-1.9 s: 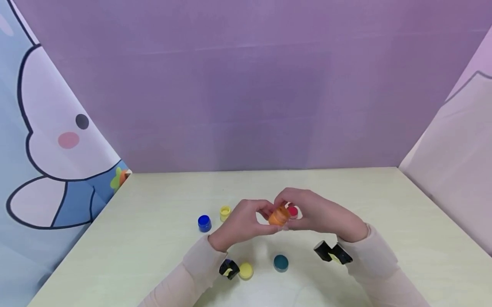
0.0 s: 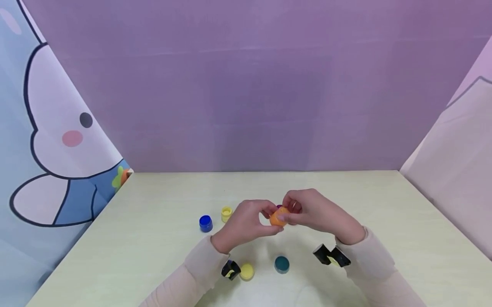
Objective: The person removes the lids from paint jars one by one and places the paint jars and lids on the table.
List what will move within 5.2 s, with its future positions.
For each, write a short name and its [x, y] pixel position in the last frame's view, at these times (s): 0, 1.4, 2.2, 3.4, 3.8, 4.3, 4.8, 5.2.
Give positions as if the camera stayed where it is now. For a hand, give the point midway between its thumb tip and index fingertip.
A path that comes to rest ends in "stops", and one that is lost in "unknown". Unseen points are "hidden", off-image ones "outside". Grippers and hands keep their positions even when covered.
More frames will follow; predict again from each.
orange paint jar: [276, 219] [277, 212] [277, 210] [278, 213] [278, 214] [282, 215] [290, 213] [299, 207]
orange jar lid: [283, 214] [299, 209] [303, 251] [303, 259] stops
right hand: [283, 218] [296, 213] [299, 255] [284, 211] [274, 216] [279, 217] [286, 215] [297, 207]

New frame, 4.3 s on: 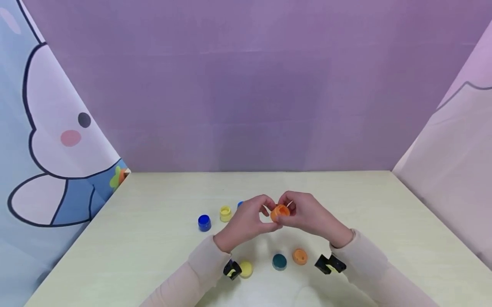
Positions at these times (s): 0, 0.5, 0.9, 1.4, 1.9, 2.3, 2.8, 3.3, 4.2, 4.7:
orange paint jar: [280, 213] [289, 210] [298, 205] [306, 207] [305, 210] stops
red paint jar: [290, 217] [290, 217] [290, 217] [290, 217] [290, 217] [290, 217] [289, 218] [290, 215] [273, 216] [273, 216]
red jar lid: [290, 212] [290, 212] [290, 212] [290, 212] [290, 212] [290, 212] [290, 212] [292, 209] [279, 209] [279, 209]
left hand: [278, 218] [275, 220] [273, 224] [275, 227] [274, 229] [275, 229] [274, 229] [272, 225] [277, 219] [278, 221]
right hand: [277, 216] [284, 214] [294, 206] [299, 208] [298, 212] [295, 210] [285, 216] [286, 214] [274, 214] [274, 215]

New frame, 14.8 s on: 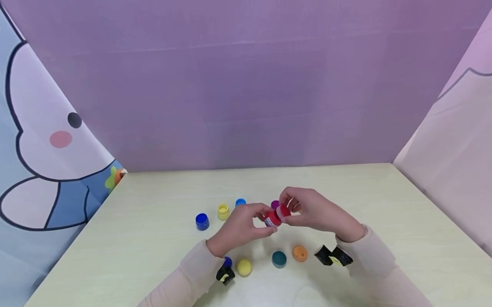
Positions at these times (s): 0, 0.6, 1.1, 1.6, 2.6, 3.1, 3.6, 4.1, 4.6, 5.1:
red paint jar: [272, 220] [272, 218] [273, 216] [274, 218] [280, 223] [280, 224] [281, 224] [289, 210] stops
red jar lid: [284, 212] [285, 206] [298, 218] [314, 238] [316, 249] stops
right hand: [281, 215] [282, 209] [293, 222] [307, 242] [287, 226] [274, 226] [277, 225] [284, 214] stops

